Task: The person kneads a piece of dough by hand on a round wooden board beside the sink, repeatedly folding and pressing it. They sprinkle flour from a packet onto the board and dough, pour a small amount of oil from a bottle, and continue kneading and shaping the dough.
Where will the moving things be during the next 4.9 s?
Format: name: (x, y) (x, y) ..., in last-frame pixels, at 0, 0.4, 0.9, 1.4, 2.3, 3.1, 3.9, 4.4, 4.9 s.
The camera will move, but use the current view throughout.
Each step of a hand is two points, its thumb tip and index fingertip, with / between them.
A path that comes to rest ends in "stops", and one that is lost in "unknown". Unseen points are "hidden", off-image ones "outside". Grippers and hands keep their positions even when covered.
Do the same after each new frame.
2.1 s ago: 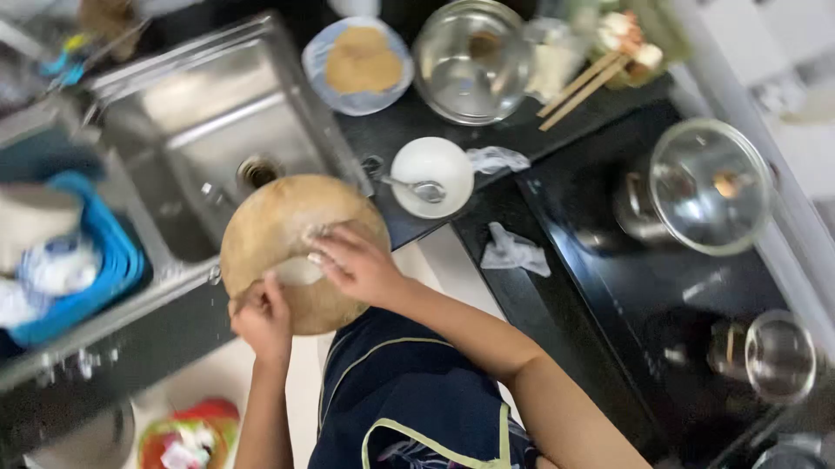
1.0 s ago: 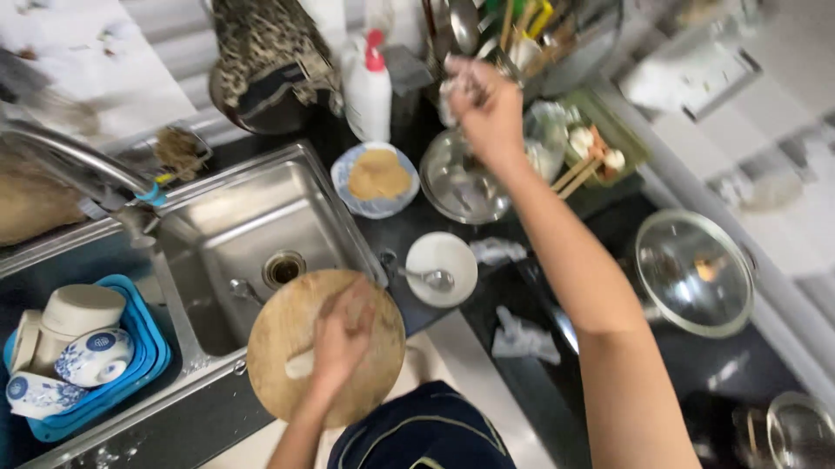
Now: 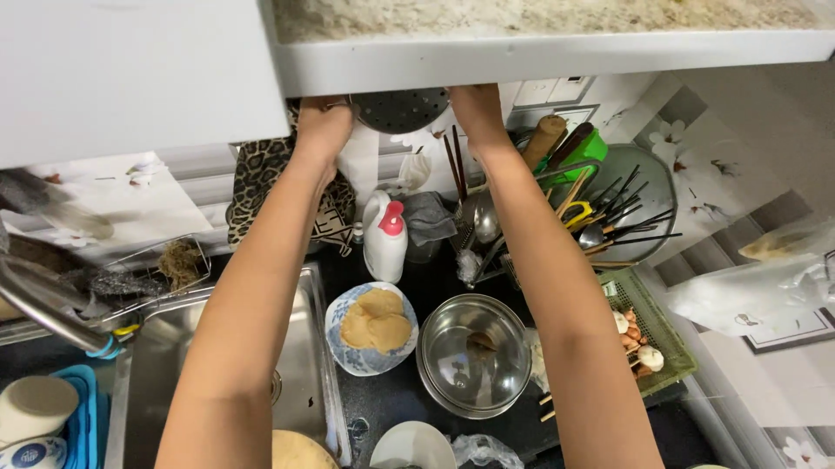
perforated steel steamer basket: (399, 107) (405, 110) (410, 106) (418, 103) (411, 122) outside outside outside outside
left hand: (352, 109)/(347, 87) (357, 96)/(350, 80) (370, 106)/(370, 83) (376, 96)/(376, 74) (362, 151)/(352, 120) outside/(385, 453) outside outside outside
right hand: (448, 70)/(444, 74) (461, 52)/(452, 59) (454, 63)/(460, 53) (457, 62)/(465, 45) (454, 126)/(471, 105) outside outside outside outside

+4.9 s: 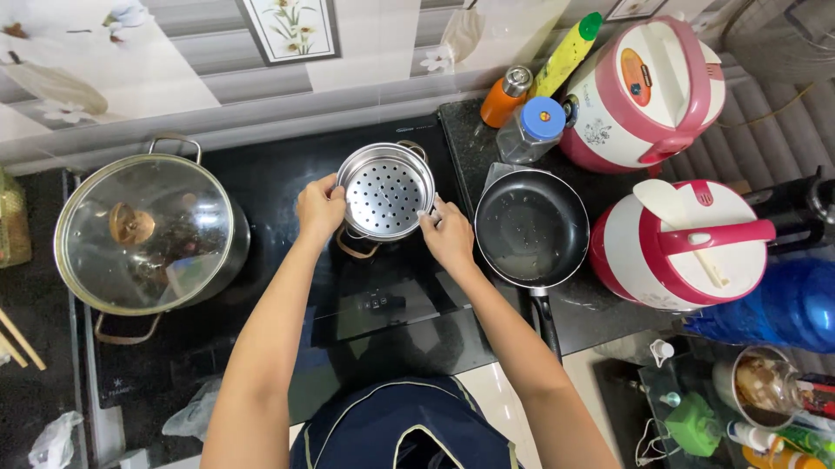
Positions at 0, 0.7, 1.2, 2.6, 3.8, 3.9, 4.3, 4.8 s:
perforated steel steamer basket: (385, 191) (385, 198) (387, 197) (337, 188) stops
left hand: (341, 189)/(338, 176) (340, 188)/(339, 176) (343, 190)/(339, 186) (295, 217)/(272, 196) outside outside outside outside
right hand: (421, 214)/(434, 196) (426, 207)/(434, 189) (429, 205)/(434, 190) (407, 223)/(414, 204) outside outside outside outside

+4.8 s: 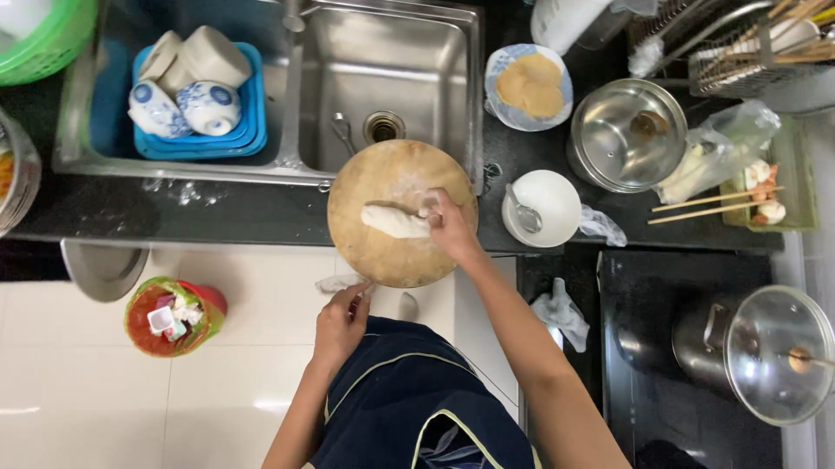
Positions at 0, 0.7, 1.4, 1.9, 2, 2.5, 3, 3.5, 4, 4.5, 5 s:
elongated lump of white dough: (395, 221) (404, 232) (402, 229) (402, 229) (402, 229) (401, 223) (414, 227) stops
left hand: (367, 300)/(366, 284) (352, 279)/(353, 262) (367, 266)/(368, 256) (366, 263)/(368, 252) (368, 264)/(370, 253) (384, 257)/(390, 239) (426, 234)/(427, 225) (423, 235)/(420, 221) (422, 235)/(418, 222) (420, 236)/(414, 225) (428, 244)/(431, 223)
right hand: (434, 214)/(428, 193) (439, 236)/(430, 216) (418, 248)/(423, 222) (420, 249)/(424, 223) (429, 244)/(428, 226) (437, 241)/(432, 220) (437, 246)/(435, 228) (436, 244)/(434, 223) (432, 252)/(434, 222) (459, 251)/(452, 228) (439, 249)/(435, 221)

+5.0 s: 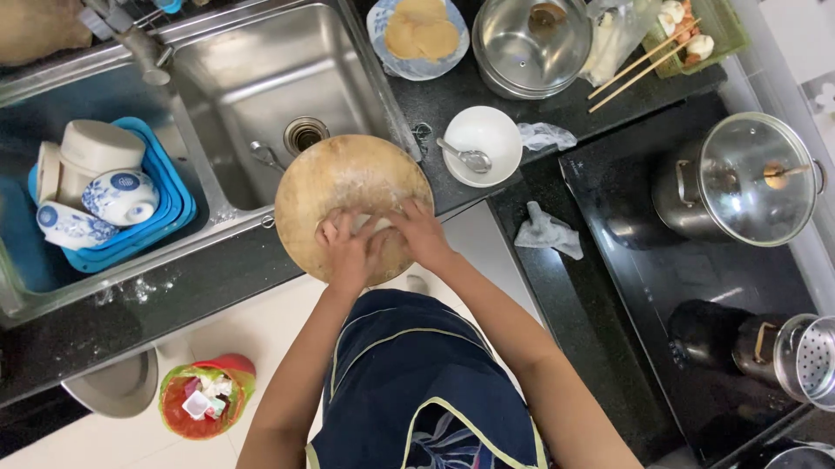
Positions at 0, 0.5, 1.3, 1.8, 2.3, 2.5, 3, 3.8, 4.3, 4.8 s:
small piece of white dough: hidden hidden hidden hidden hidden hidden hidden (447, 207) (437, 190) (443, 185)
left hand: (384, 237)/(379, 216) (382, 234)/(378, 218) (384, 234)/(378, 218) (382, 235)/(376, 217) (382, 235)/(376, 216) (382, 236)/(375, 217) (380, 236)/(374, 218) (380, 234)/(370, 218) (374, 230)/(369, 211) (383, 232)/(365, 188)
right hand: (399, 237)/(384, 212) (415, 233)/(401, 213) (440, 235)/(430, 220) (401, 231)/(388, 193) (404, 230)/(403, 202) (399, 234)/(397, 219) (415, 225)/(420, 223) (432, 212)/(438, 203) (424, 198)/(429, 181) (433, 196)/(437, 169)

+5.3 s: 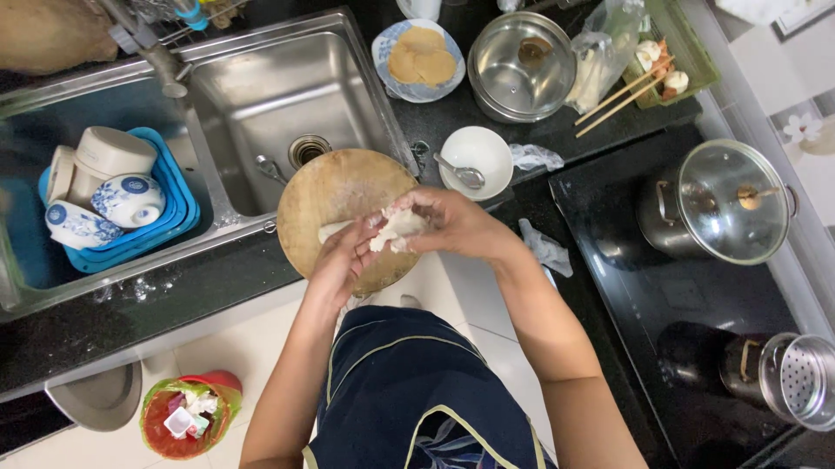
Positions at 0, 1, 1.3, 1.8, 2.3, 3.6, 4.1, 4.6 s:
small piece of white dough: (398, 228) (374, 220) (401, 236) (401, 236) (401, 236) (427, 251) (428, 261) (432, 271)
green and white flour packet: hidden hidden hidden outside outside hidden (322, 183) (366, 180)
left hand: (358, 220)/(379, 218) (374, 232)/(365, 207) (383, 234)/(368, 198) (424, 273)/(427, 233) (166, 318)/(171, 312) unknown
right hand: (404, 247)/(392, 216) (393, 242)/(391, 186) (407, 235)/(392, 215) (435, 222)/(408, 214) (414, 221)/(399, 222) (434, 241)/(421, 239) (438, 251)/(423, 249) (440, 261)/(428, 258)

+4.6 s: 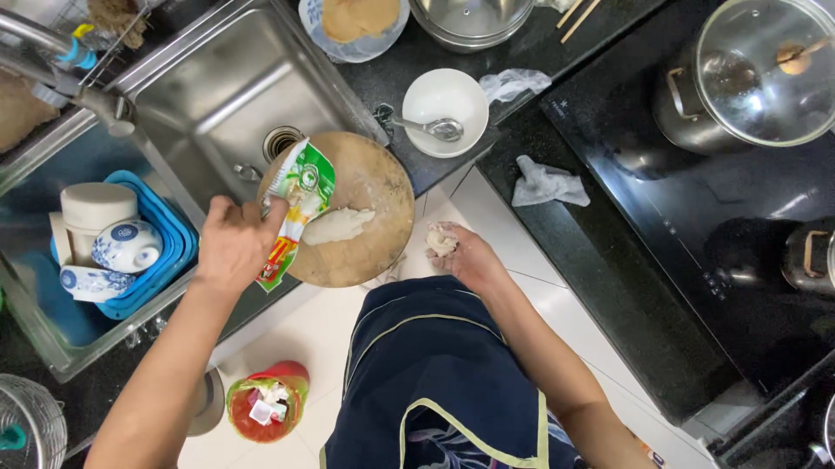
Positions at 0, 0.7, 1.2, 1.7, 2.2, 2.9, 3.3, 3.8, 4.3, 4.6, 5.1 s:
small piece of white dough: (441, 241) (440, 243) (437, 247) (437, 244) (438, 242) (427, 234) (426, 232) (426, 237) (429, 233) (432, 235) (422, 228)
green and white flour packet: (295, 211) (306, 203) (315, 200) (337, 186) (305, 202) (265, 225) (280, 223) (274, 226) (258, 234) (221, 270) (98, 341)
left hand: (262, 222)/(270, 206) (274, 204)/(284, 189) (289, 202)/(298, 189) (294, 195)/(307, 178) (266, 205)/(278, 191) (272, 220)/(279, 205) (279, 216)/(288, 198) (276, 217)/(286, 196) (269, 225)/(276, 212) (259, 251)/(259, 251) (185, 315)/(197, 315)
right hand: (447, 229)/(433, 228) (447, 229)/(432, 230) (445, 231)/(430, 232) (446, 229)/(430, 232) (446, 227)/(429, 230) (431, 220)/(416, 222) (431, 220)/(415, 224) (432, 221)/(415, 225) (434, 220)/(418, 224) (436, 219)/(422, 224) (422, 216)/(412, 217)

